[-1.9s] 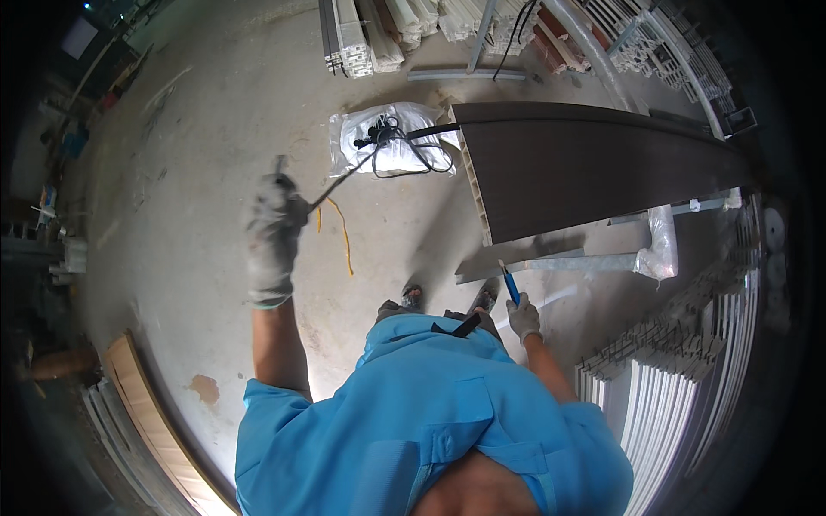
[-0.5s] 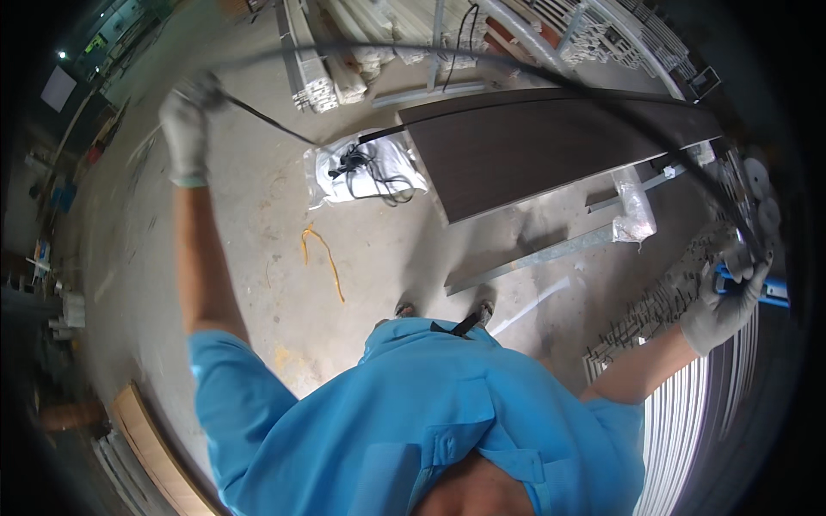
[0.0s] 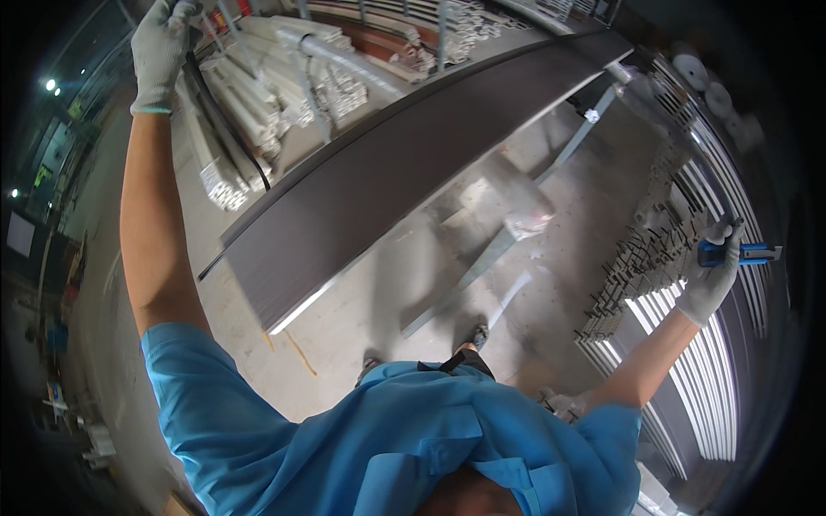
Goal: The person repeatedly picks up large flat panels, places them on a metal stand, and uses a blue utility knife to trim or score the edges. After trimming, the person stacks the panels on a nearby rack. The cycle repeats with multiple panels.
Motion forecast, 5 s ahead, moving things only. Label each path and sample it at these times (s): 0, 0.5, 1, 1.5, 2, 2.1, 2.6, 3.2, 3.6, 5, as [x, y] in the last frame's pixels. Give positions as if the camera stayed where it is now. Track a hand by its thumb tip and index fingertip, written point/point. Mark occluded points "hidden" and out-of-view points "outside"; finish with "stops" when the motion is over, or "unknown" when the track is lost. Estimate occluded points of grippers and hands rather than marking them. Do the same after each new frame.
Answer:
blue utility knife: [738, 254] [767, 267] [680, 133] [657, 197] [699, 228] [704, 236] [709, 238] stops
long dark brown panel: [407, 161] [407, 161] [407, 161] [407, 161] [407, 161] [407, 161] [407, 161] [407, 161] [518, 84] [646, 140]
black rubber seal strip: [213, 110] [673, 80] [447, 70] [334, 45] [337, 97] stops
left hand: outside outside [402, 68]/[389, 66] [397, 80]/[393, 81] [454, 39]/[451, 34] [474, 46]/[469, 41] [489, 71]/[479, 66] [435, 74]/[416, 74] [433, 83]/[417, 100] [615, 152]/[579, 133]
right hand: [737, 234]/[730, 224] [769, 248]/[769, 235] [681, 143]/[674, 146] [653, 202]/[650, 204] [691, 233]/[691, 233] [696, 241]/[699, 243] [705, 245]/[711, 245] [647, 167]/[647, 163] [583, 98]/[574, 102] [654, 145]/[630, 138]

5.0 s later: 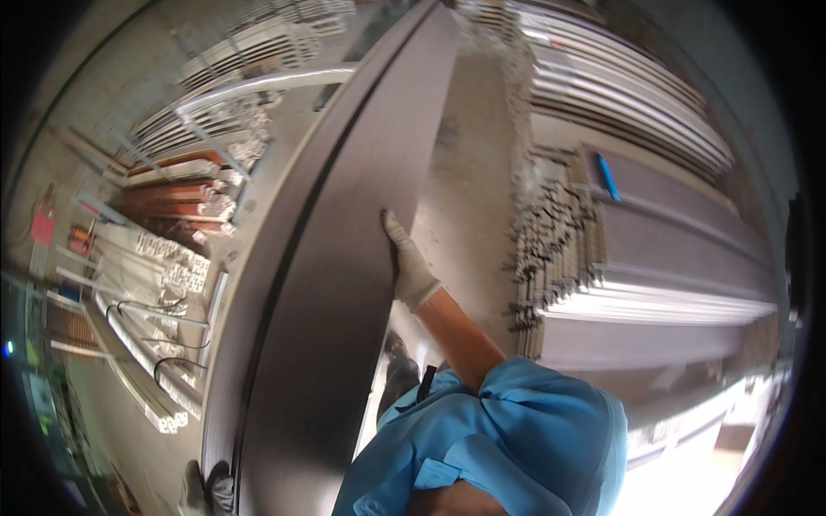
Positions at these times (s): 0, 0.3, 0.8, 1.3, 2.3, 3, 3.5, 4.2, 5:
long dark brown panel: [336, 264] [432, 315] [513, 384] [655, 353] [711, 361] [715, 356] [727, 346] [698, 347] [653, 357]
left hand: [219, 475]/[198, 460] outside/[226, 498] outside outside/[432, 501] [675, 357]/[661, 328] [687, 351]/[670, 332] [712, 344]/[695, 328] [685, 330]/[674, 327] [644, 334]/[634, 330]
right hand: [388, 210]/[361, 217] [476, 244]/[434, 246] [579, 356]/[529, 329] [694, 362]/[659, 338] [716, 378]/[703, 371] [706, 373]/[695, 371] [720, 363]/[710, 364] [701, 361]/[690, 366] [665, 362]/[656, 371]

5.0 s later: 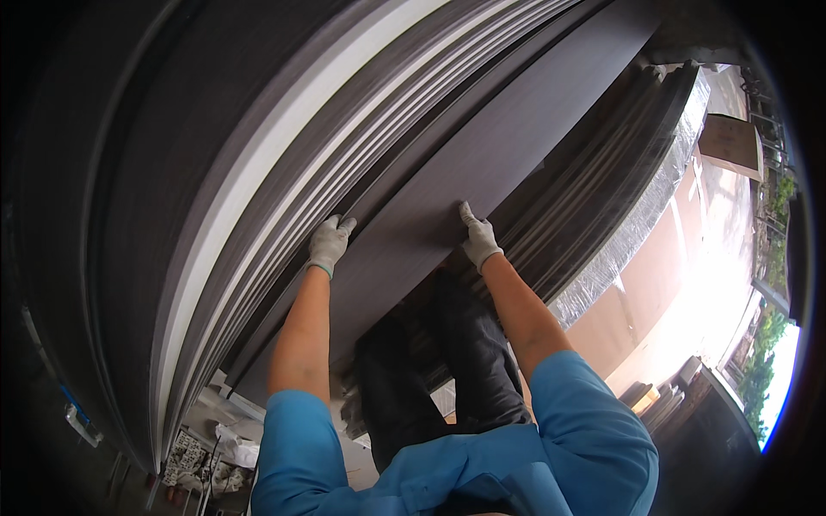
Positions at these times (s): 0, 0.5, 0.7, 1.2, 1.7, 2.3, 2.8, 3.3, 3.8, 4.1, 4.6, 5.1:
long dark brown panel: [419, 219] [424, 214] [425, 209] [396, 234] [324, 287] [324, 287] [324, 287] [324, 287] [324, 287] [324, 287] hidden hidden
left hand: [352, 218]/[338, 217] [352, 220]/[343, 224] [350, 243]/[347, 244] [358, 332]/[360, 334] [323, 379]/[332, 377] [381, 413]/[385, 407] [396, 417]/[401, 409] [377, 453]/[383, 447] [305, 491]/[308, 485] [281, 473]/[286, 467] [207, 451]/[212, 446] [180, 457]/[182, 456]
right hand: [461, 201]/[465, 212] [465, 207]/[469, 216] [465, 203]/[469, 214] [458, 194]/[465, 204] [398, 243]/[404, 234] [247, 383]/[240, 370] [272, 376]/[264, 367] [210, 468]/[209, 461] [124, 412]/[119, 390] [117, 416]/[114, 396] [82, 370]/[70, 350] [62, 363]/[67, 361]

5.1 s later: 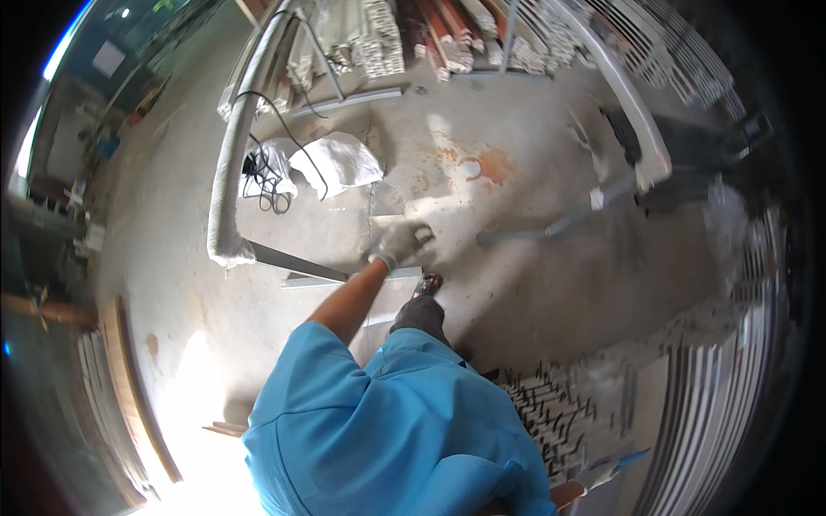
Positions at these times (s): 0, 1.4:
blue utility knife: [625, 462] [585, 245]
black rubber seal strip: [277, 116] [252, 195]
left hand: [426, 238]/[422, 229] [233, 196]/[228, 193]
right hand: [620, 454]/[611, 457] [577, 252]/[577, 264]

